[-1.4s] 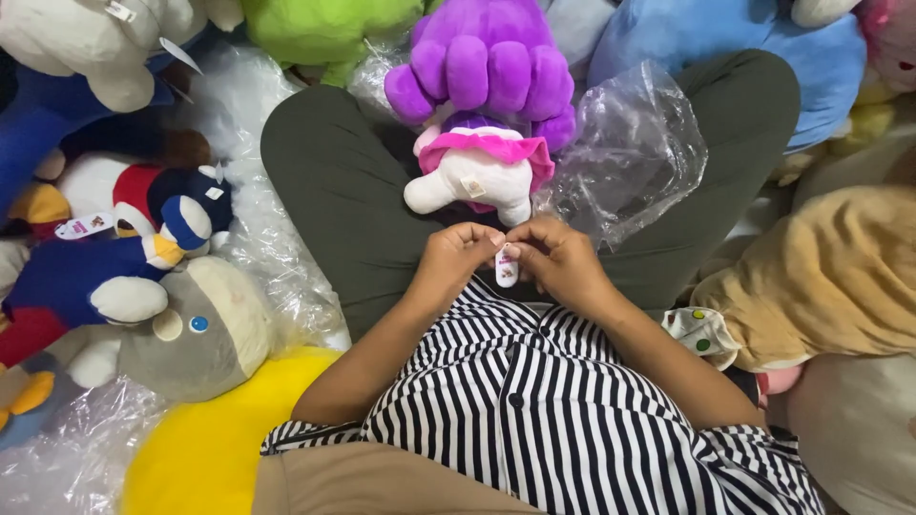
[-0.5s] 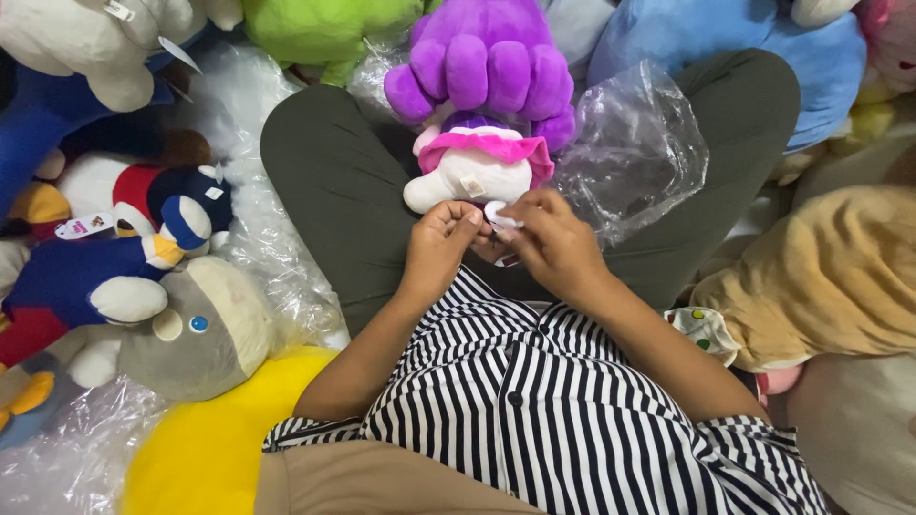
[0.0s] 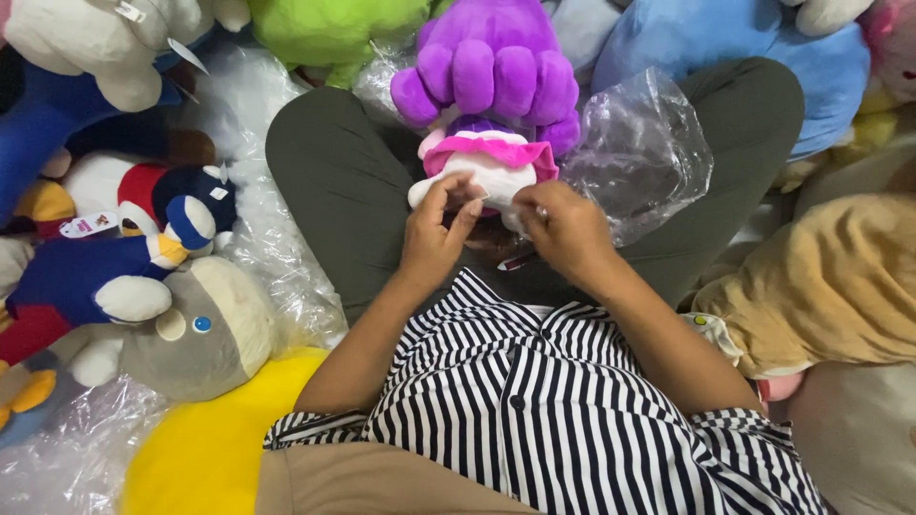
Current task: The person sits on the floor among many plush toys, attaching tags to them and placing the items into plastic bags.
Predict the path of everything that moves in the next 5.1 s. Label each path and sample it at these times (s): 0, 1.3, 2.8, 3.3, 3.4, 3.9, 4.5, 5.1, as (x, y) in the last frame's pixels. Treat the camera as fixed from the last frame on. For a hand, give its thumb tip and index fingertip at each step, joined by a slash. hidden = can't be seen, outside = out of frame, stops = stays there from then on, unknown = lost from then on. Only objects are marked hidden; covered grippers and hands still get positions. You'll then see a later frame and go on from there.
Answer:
small white oval tag: (515, 217) (478, 178) (483, 178) (481, 177) (483, 178) (488, 182) stops
left hand: (478, 201)/(468, 176) (474, 184)/(469, 177) (454, 186)/(458, 176) (452, 174)/(455, 168) (465, 174)/(464, 162) (477, 172)/(479, 161) (479, 177)/(472, 152) (483, 179)/(473, 157)
right hand: (524, 210)/(518, 202) (508, 173)/(510, 176) (534, 185)/(516, 165) (522, 182)/(513, 160) (513, 176)/(506, 162) (492, 167)/(488, 155) stops

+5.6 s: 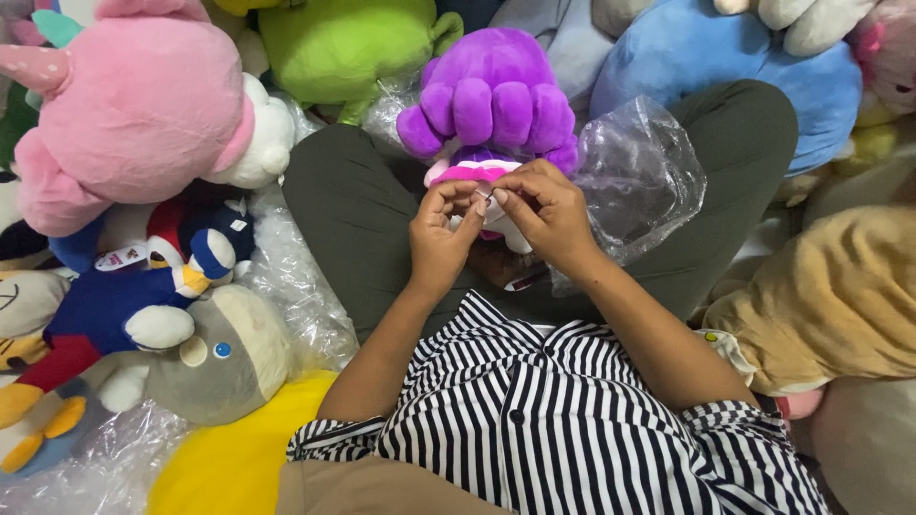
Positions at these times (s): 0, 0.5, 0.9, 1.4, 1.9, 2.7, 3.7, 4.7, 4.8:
small white oval tag: (492, 209) (488, 209) (488, 212) (490, 212) (492, 212) (493, 215) (489, 216) (457, 208) (484, 214)
left hand: (483, 204)/(475, 187) (481, 201)/(468, 184) (479, 200)/(466, 184) (483, 201)/(478, 189) (482, 201)/(483, 204) (480, 199)/(483, 199) (479, 198)/(483, 196) (462, 208)/(447, 180) (472, 212)/(477, 191)
right hand: (497, 189)/(493, 186) (493, 193)/(490, 190) (490, 193)/(486, 192) (494, 192)/(489, 186) (499, 188)/(494, 185) (493, 187)/(495, 190) (491, 190)/(491, 193) (497, 241)/(517, 186) (485, 234)/(502, 189)

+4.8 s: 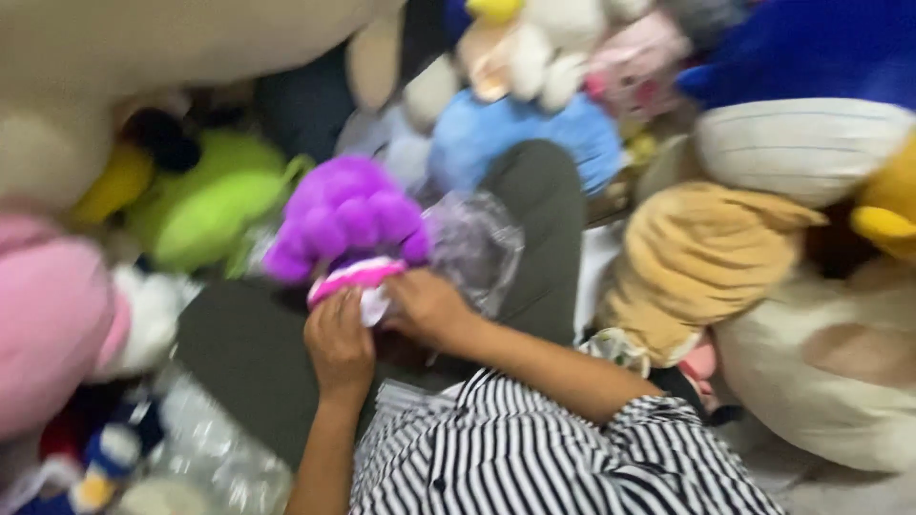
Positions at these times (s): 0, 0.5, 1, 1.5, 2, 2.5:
purple-haired pony plush: (351, 236) (347, 242) (343, 252) (341, 243) (335, 228) (238, 226)
small white oval tag: (372, 306) (384, 303) (385, 314) (339, 333) hidden hidden
left hand: (358, 309)/(355, 290) (369, 320)/(364, 306) (373, 327)/(366, 307) (374, 325)/(335, 307) (359, 312)/(301, 267) (296, 293)/(217, 263)
right hand: (384, 322)/(380, 279) (388, 300)/(382, 288) (392, 306)/(384, 293) (380, 328)/(388, 270) (385, 289)/(382, 244) (309, 261)/(307, 222)

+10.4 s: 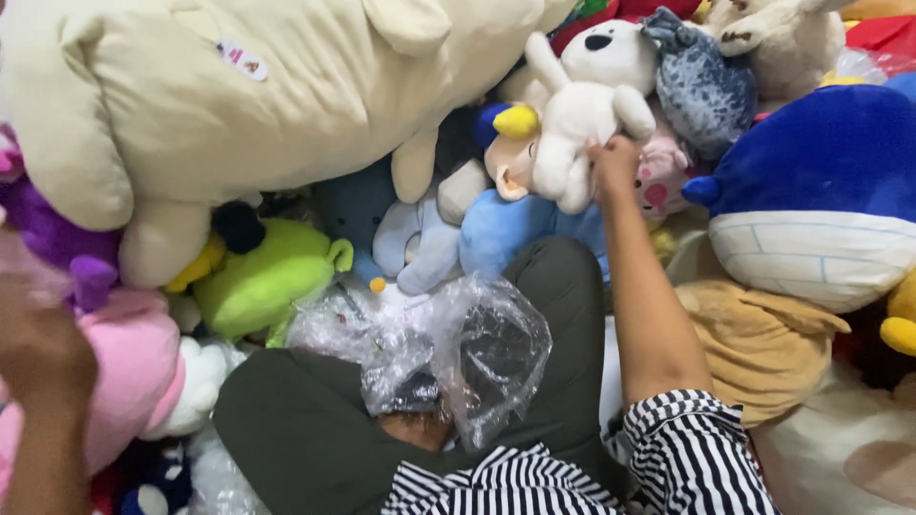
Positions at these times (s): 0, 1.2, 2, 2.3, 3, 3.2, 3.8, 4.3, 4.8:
purple-haired pony plush: (57, 229) (67, 299) stops
white rabbit plush: (591, 103) (327, 313) (284, 334) (263, 357) (240, 337) (219, 317) (273, 295) (283, 309) (274, 311)
clear plastic bag: (472, 351) (472, 351) (472, 351) (472, 351) (472, 351) (482, 281) (501, 306) (499, 288) (490, 291)
left hand: (55, 300)/(61, 304) (356, 361)/(311, 339) (268, 373)/(285, 359) (255, 381)/(275, 363) (228, 376)/(209, 366) (223, 347)/(215, 343) (259, 321)/(246, 312) (247, 313)/(230, 313) (431, 377)/(417, 361)
right hand: (585, 142)/(600, 153) (414, 345)/(434, 286) (393, 413)/(374, 380) (386, 398)/(373, 362) (444, 356)/(440, 352) (473, 311)/(472, 298) (490, 339)/(492, 297) (473, 314)/(465, 286) (459, 379)/(466, 364)

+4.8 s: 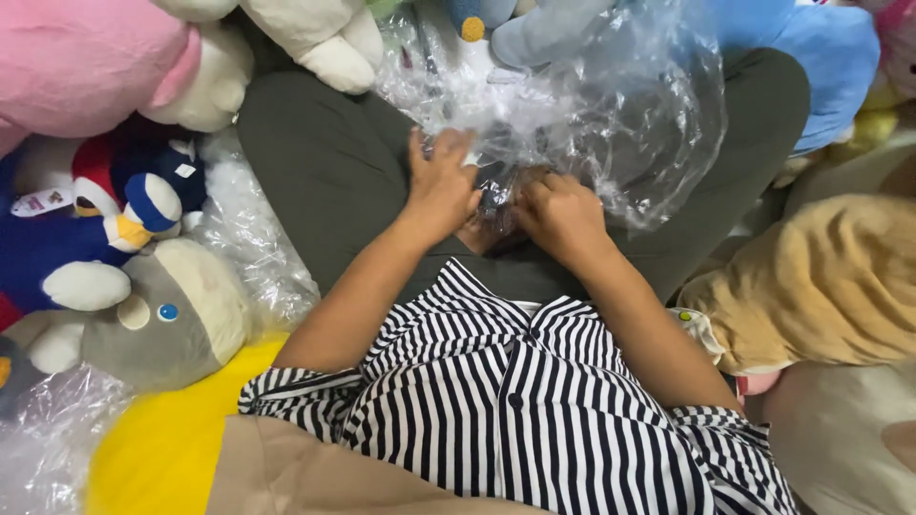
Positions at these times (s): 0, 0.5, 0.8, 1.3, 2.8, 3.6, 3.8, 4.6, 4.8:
clear plastic bag: (623, 122) (627, 117) (628, 117) (625, 117) (537, 92) (535, 90) (533, 91) (539, 109) (565, 125)
left hand: (485, 195)/(476, 171) (487, 201)/(476, 173) (490, 195)/(478, 178) (495, 184)/(482, 165) (493, 101)/(498, 96) (499, 87)/(500, 93) (501, 87)/(501, 95) (479, 91)/(483, 96) (480, 100)/(481, 87)
right hand: (515, 211)/(530, 197) (520, 212)/(534, 193) (515, 217)/(522, 197) (503, 226)/(511, 207) (519, 130)/(516, 128) (517, 120)/(519, 122) (525, 121)/(524, 126) (523, 155)/(528, 131) (542, 133)/(545, 120)

